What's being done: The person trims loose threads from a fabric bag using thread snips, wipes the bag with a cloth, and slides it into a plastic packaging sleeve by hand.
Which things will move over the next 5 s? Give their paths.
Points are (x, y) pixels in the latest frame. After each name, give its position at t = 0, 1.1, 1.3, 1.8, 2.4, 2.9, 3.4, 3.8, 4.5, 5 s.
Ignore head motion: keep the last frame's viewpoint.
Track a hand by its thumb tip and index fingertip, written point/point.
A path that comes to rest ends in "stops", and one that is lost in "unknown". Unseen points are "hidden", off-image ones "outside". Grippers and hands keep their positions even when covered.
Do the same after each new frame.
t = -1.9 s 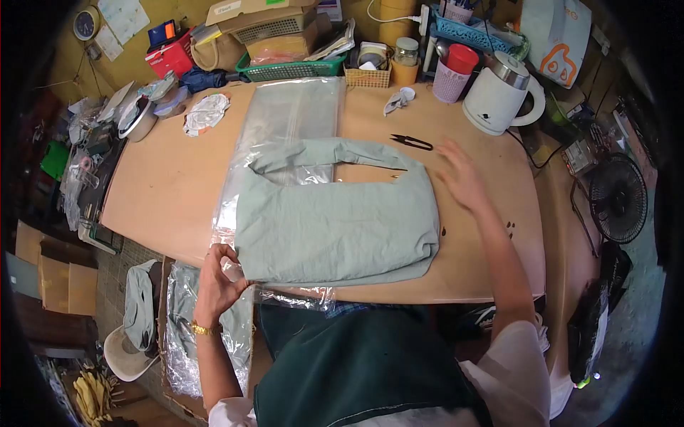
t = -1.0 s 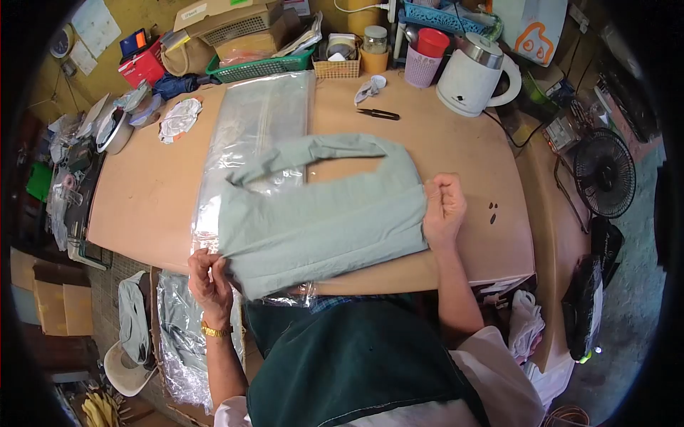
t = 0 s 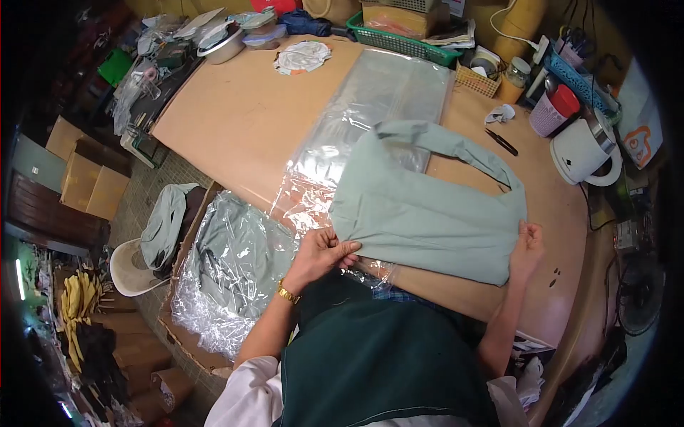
pale green fabric shoulder bag: (430, 219) (458, 217) (452, 207) (441, 216) (451, 215) (453, 213) (461, 213) (444, 213) (437, 216) (441, 225)
left hand: (360, 245)/(357, 249) (365, 209)/(351, 197) (388, 186)/(383, 183) (369, 182)/(363, 188) (378, 199)/(374, 184) (376, 226)/(382, 220) (411, 243)/(415, 199) (417, 225)/(408, 175) (427, 228)/(417, 183) (435, 230)/(438, 195)
right hand: (521, 224)/(521, 229) (416, 192)/(432, 177) (454, 204)/(474, 195) (501, 227)/(504, 234) (504, 243)/(530, 216) (512, 264)/(514, 262) (513, 244)/(524, 229) (460, 249)/(490, 218) (458, 234)/(480, 204) (457, 246)/(478, 214)

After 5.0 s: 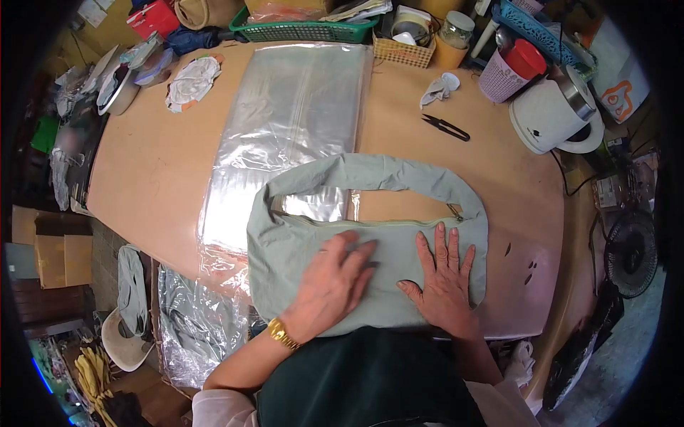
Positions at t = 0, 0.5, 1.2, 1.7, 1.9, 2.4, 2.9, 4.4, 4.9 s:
pale green fabric shoulder bag: (376, 269) (378, 275) (375, 276) (377, 272) (356, 276) (353, 284) (361, 268) (377, 303) (381, 300)
left hand: (368, 281)/(365, 240) (379, 274)/(383, 244) (376, 275)/(381, 254) (369, 267)/(369, 228) (324, 267)/(317, 233) (299, 232)/(294, 202) (235, 216)/(257, 204) (320, 269)/(340, 257) (330, 263)/(355, 256)
right hand: (403, 283)/(424, 238) (390, 227)/(393, 215) (422, 222)/(423, 219) (398, 249)/(407, 204) (392, 282)/(399, 236) (441, 209)/(401, 203) (506, 213)/(471, 193) (323, 238)/(339, 225) (376, 219)/(387, 219)

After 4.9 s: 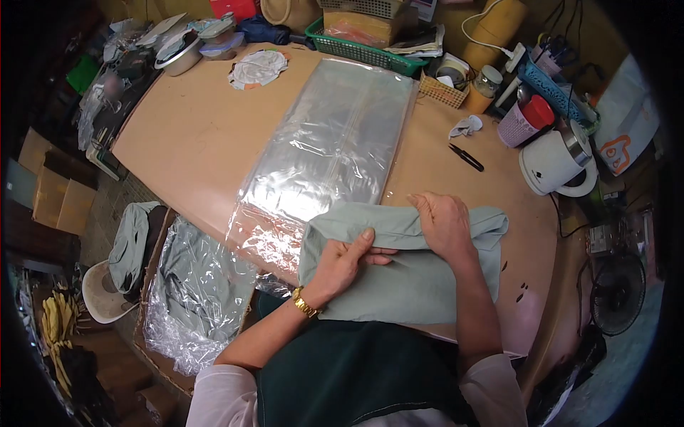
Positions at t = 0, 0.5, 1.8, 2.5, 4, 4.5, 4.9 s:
pale green fabric shoulder bag: (404, 272) (403, 273) (363, 160) (368, 163) (375, 163) (374, 157) (373, 152)
left hand: (371, 229)/(386, 234) (384, 225)/(389, 229) (409, 207)/(387, 207) (422, 216)/(397, 208) (391, 255)/(363, 254) (421, 212)/(405, 198) (426, 183)/(418, 182)
right hand: (413, 201)/(418, 206) (420, 209)/(426, 208) (425, 200)/(420, 211) (423, 205)/(411, 217) (438, 195)/(422, 192) (393, 218)/(386, 214) (424, 202)/(414, 199)

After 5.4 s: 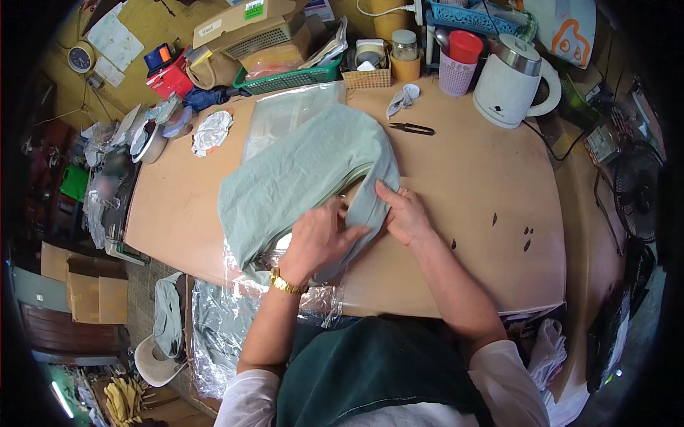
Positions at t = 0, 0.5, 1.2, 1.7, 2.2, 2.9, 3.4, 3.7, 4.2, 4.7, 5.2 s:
pale green fabric shoulder bag: (301, 173) (303, 174) (307, 165) (315, 161) (322, 166) (321, 161) (342, 177) (357, 238) (371, 195) (370, 241) (380, 258)
left hand: (362, 219)/(339, 217) (344, 218)/(326, 231) (336, 212)/(316, 223) (339, 208)/(320, 216) (330, 232)/(313, 236) (327, 213)/(324, 214) (324, 205)/(323, 211) (307, 260)/(304, 253) (290, 234)/(288, 217) (297, 295)/(289, 285) (331, 300)/(322, 259)
right hand: (376, 183)/(367, 185) (360, 199)/(354, 195) (353, 207)/(345, 202) (354, 207)/(347, 204) (377, 186)/(369, 182) (349, 216)/(343, 202) (359, 244)/(350, 225) (440, 216)/(435, 219) (454, 228)/(452, 214) (471, 264)/(466, 263) (447, 290)/(459, 246)

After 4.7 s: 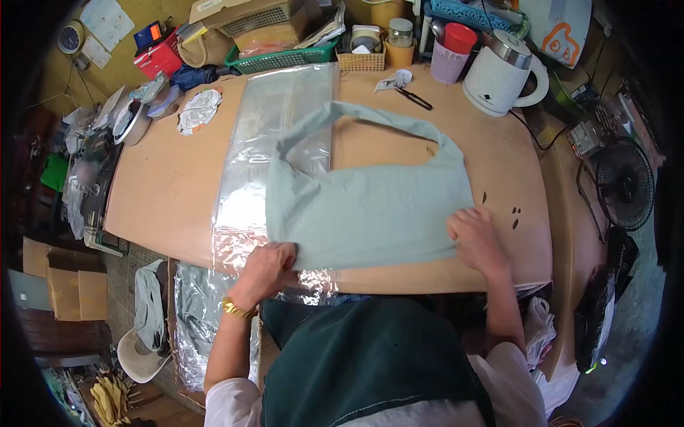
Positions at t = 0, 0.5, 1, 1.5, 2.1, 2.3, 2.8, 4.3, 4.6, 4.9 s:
pale green fabric shoulder bag: (370, 211) (378, 230) (362, 219) (368, 210) (357, 204) (357, 204) (357, 204) (363, 219) stops
small white wiping cloth: (392, 82) (392, 82) (392, 82) (392, 82) (382, 85) (386, 74) (380, 97) (367, 180) (358, 181) (348, 181)
left hand: (291, 271)/(284, 260) (328, 275)/(317, 232) (296, 174)/(305, 165) (368, 223)/(359, 183) (361, 230)/(351, 193) (360, 228)/(349, 193) (374, 247)/(362, 203) (381, 250)/(367, 205) stops
right hand: (466, 237)/(462, 236) (442, 264)/(453, 221) (406, 152)/(409, 146) (384, 182)/(384, 160) (382, 86)/(384, 79) (387, 78)/(387, 75) (391, 84)/(387, 85) (376, 197)/(376, 195) (370, 197)/(368, 195) (365, 196)/(362, 194)

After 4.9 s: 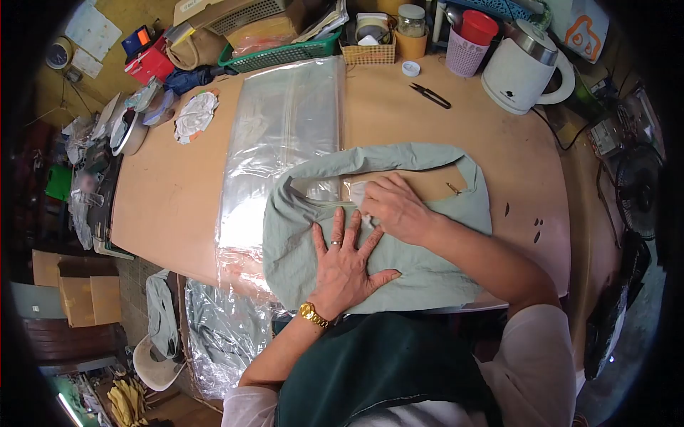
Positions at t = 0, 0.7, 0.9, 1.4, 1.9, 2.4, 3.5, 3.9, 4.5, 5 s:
pale green fabric shoulder bag: (379, 251) (384, 257) (381, 261) (381, 260) (388, 253) (396, 244) (406, 269) (406, 269) (421, 241) (427, 241)
small white wiping cloth: (360, 196) (404, 188) (365, 219) (388, 213) (386, 84) stops
clear plastic packaging sleeve: (276, 165) (276, 165) (276, 165) (276, 165) (276, 165) (276, 165) (265, 212) (257, 183) (274, 186) (271, 193)
left hand: (397, 274)/(382, 225) (376, 261)/(376, 233) (373, 263)/(373, 236) (372, 262)/(374, 234) (378, 255)/(373, 223) (351, 242)/(340, 196) (244, 341)/(245, 325) (268, 254)/(250, 226) (269, 242)/(243, 212) (280, 238)/(250, 203)
right hand: (379, 215)/(376, 212) (417, 195)/(410, 190) (389, 223)/(384, 224) (401, 222)/(395, 223) (413, 132)/(413, 104) (428, 244)/(437, 199) (249, 270)/(254, 259) (210, 254)/(211, 251) (408, 245)/(412, 216) (408, 245)/(414, 215)

